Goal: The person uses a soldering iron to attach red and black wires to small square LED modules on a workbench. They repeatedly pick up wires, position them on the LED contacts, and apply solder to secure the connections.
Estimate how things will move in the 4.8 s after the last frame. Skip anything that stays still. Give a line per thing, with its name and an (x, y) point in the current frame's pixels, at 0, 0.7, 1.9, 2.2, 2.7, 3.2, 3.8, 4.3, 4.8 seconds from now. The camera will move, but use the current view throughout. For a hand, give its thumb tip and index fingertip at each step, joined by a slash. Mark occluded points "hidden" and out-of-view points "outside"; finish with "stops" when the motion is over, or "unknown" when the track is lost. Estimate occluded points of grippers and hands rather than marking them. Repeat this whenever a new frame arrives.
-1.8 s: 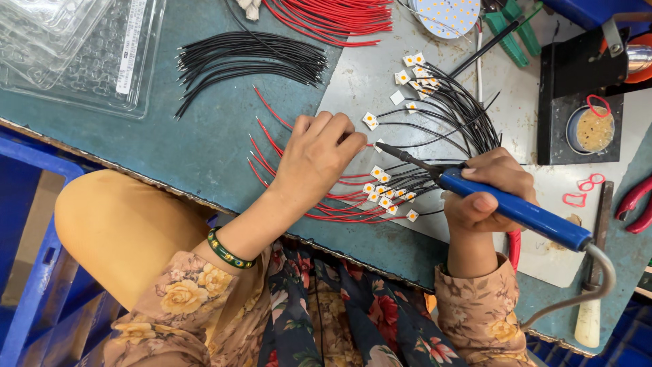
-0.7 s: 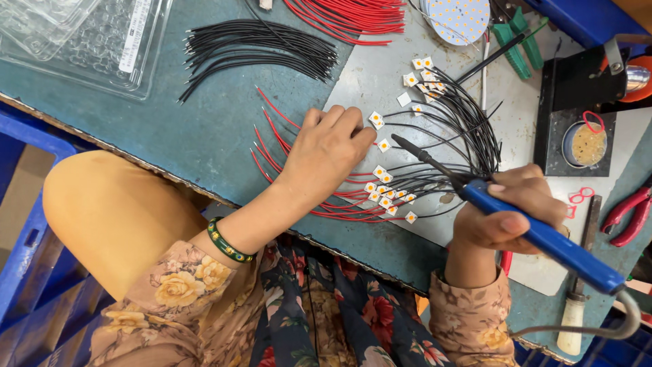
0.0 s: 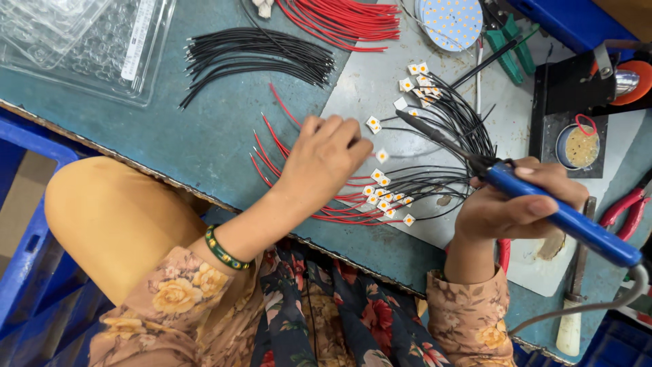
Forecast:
blue soldering iron: (522, 190) (580, 180) (585, 193) (558, 192) (523, 219) (496, 223) (494, 219) (487, 218) (477, 220)
square LED module with black wire: (382, 155) (385, 182) stops
square LED module with black wire: (373, 123) (380, 119) (378, 167) stops
short red wire: hidden hidden (371, 63) (333, 105) (306, 148) (298, 146) stops
left hand: (358, 158)/(362, 153) (391, 127)/(391, 115) (387, 78)/(383, 68) (376, 133)/(376, 128) (372, 177)/(369, 170) (368, 173)/(367, 168) stops
right hand: (551, 204)/(536, 179) (625, 204)/(585, 169) (623, 215)/(584, 178) (605, 210)/(556, 179) (548, 230)/(526, 200) (508, 231)/(496, 201) (511, 228)/(500, 198) (496, 225)/(488, 199) (483, 225)/(479, 200)

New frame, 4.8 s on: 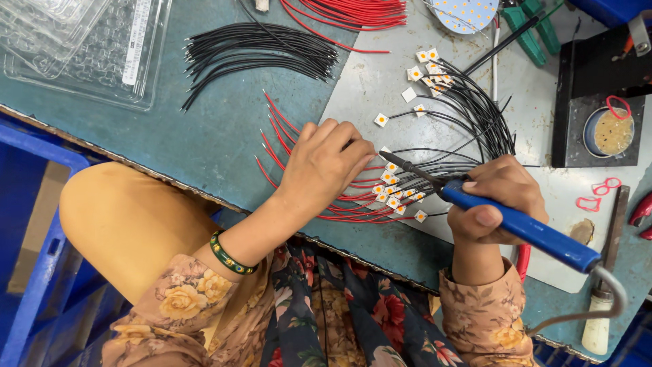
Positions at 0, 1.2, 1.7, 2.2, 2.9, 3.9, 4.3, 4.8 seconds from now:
blue soldering iron: (484, 207) (543, 186) (610, 181) (589, 195) (571, 180) (588, 174) (540, 202) (515, 209)
square LED module with black wire: (385, 153) (385, 164) (377, 172) stops
square LED module with black wire: (381, 119) (381, 119) (381, 119) (381, 119) (379, 122) (385, 152) (373, 161) (373, 161)
short red wire: (331, 42) (331, 42) (338, 38) (309, 124) (300, 120) (316, 123) (305, 162) (305, 170)
left hand: (370, 160)/(368, 153) (371, 175)/(370, 168) (397, 66)/(396, 47) (386, 137)/(388, 130) (379, 133)/(388, 122) (391, 157)/(400, 145) (360, 173)/(364, 163) (358, 175)/(353, 170)
right hand: (489, 212)/(487, 185) (578, 202)/(563, 170) outside/(617, 165) (625, 220)/(590, 172) (624, 204)/(581, 164) outside/(596, 160) (584, 217)/(551, 179) (540, 227)/(531, 188)

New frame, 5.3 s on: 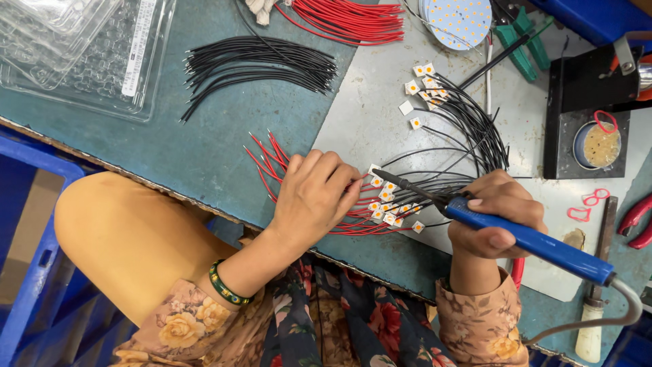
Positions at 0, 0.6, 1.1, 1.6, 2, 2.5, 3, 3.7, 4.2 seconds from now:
blue soldering iron: (489, 223) (478, 224) (450, 240) (512, 238) (564, 206) (616, 182) (645, 189) outside outside
bunch of LED modules with red and black wires: (388, 208) (388, 208) (388, 208) (388, 208) (388, 208) (388, 208) (394, 192) (402, 196) (427, 218)
left hand: (359, 183)/(353, 180) (356, 182)/(351, 179) (356, 180)/(350, 177) (355, 181)/(349, 178) (354, 183)/(350, 179) (401, 197)/(395, 154) (440, 219)/(455, 173) (429, 196)/(437, 184) (443, 189)/(450, 162)
right hand: (504, 239)/(498, 206) (489, 237)/(481, 203) (441, 247)/(445, 212) (536, 251)/(525, 215) (607, 231)/(589, 193) outside/(624, 179) outside/(650, 184) outside outside

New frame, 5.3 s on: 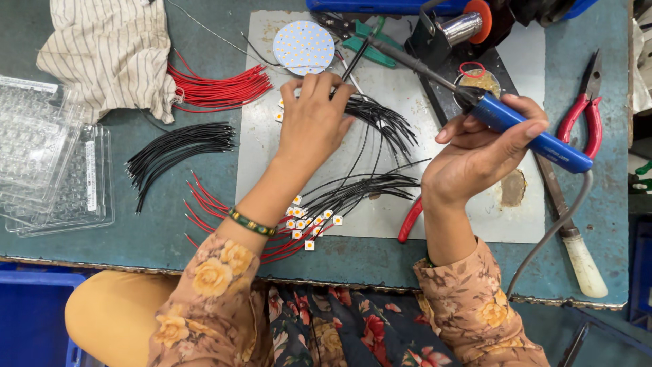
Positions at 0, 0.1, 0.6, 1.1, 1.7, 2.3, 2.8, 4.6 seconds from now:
blue soldering iron: (493, 112) (494, 113) (495, 111) (517, 108) (489, 112) (478, 113) (475, 116) hidden
bunch of LED modules with red and black wires: (308, 221) (308, 221) (297, 219) (293, 213) (306, 229) (307, 230) (311, 226) (315, 226)
bunch of LED modules with black wires: (357, 106) (357, 108) (340, 108) stops
left hand: (352, 119)/(351, 93) (353, 129)/(346, 106) (372, 202)/(369, 190) (371, 202)/(369, 186) (309, 226)/(298, 172) (303, 279)/(290, 255) (319, 247)/(311, 241) (316, 345)/(327, 335)
right hand: (544, 132)/(505, 103) (545, 133)/(507, 103) (544, 130)/(506, 102) (564, 133)/(525, 102) (524, 142)/(493, 107) (508, 139)/(479, 102) (505, 142)/(477, 107) (493, 129)/(470, 138)

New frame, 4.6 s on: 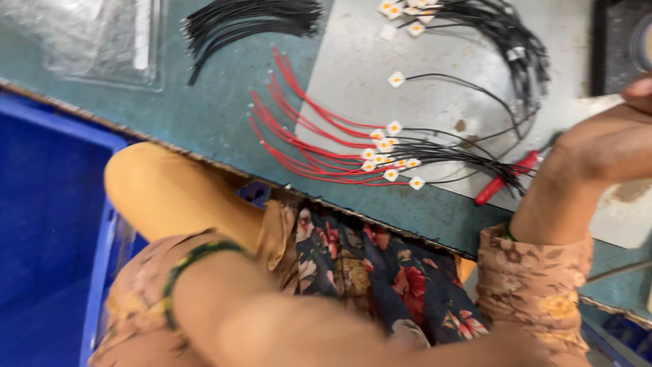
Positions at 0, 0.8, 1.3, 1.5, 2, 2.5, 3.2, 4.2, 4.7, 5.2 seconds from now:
bunch of LED modules with black wires: (479, 15) (479, 15) (479, 15) (479, 15) (479, 15) (502, 3) (484, 7) stops
square LED module with black wire: (396, 80) (404, 71) (413, 87) stops
square LED module with black wire: hidden hidden (437, 19) (437, 19) (433, 60) (409, 83) stops
left hand: (425, 310)/(448, 307) (394, 90)/(394, 71) (376, 69)/(370, 63) (403, 60)/(402, 44) (448, 61)/(447, 49) (436, 10)/outside (430, 52)/(438, 25) (429, 21)/(439, 9) (436, 49)/(437, 25) (429, 54)/(433, 31)
right hand: outside/(646, 104) outside outside outside outside outside outside outside outside outside

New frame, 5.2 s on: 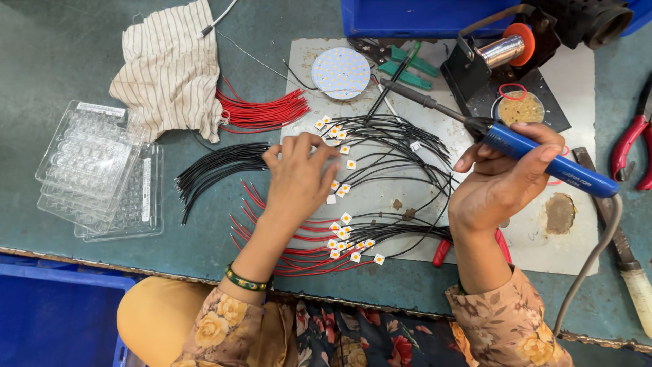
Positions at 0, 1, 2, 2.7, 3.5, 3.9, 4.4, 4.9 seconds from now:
blue soldering iron: (507, 141) (505, 141) (502, 142) (496, 142) (491, 146) (494, 152) (493, 153) (459, 166)
short red wire: hidden hidden hidden hidden hidden (256, 124) (261, 118) (280, 211)
square LED module with black wire: (341, 193) (342, 197) (336, 207) (336, 204) (331, 212) stops
left hand: (338, 169)/(335, 156) (339, 215)/(345, 205) (336, 191)/(335, 185) (328, 212)/(337, 202) (253, 166)/(250, 158) (290, 134)/(282, 122) (269, 112)/(267, 112) (309, 215)/(307, 207)
right hand: (560, 157)/(519, 136) (556, 157)/(514, 136) (547, 161)/(511, 137) (543, 160)/(508, 136) (535, 164)/(502, 142) (536, 172)/(504, 146) (539, 169)/(503, 146) (505, 173)/(477, 156)

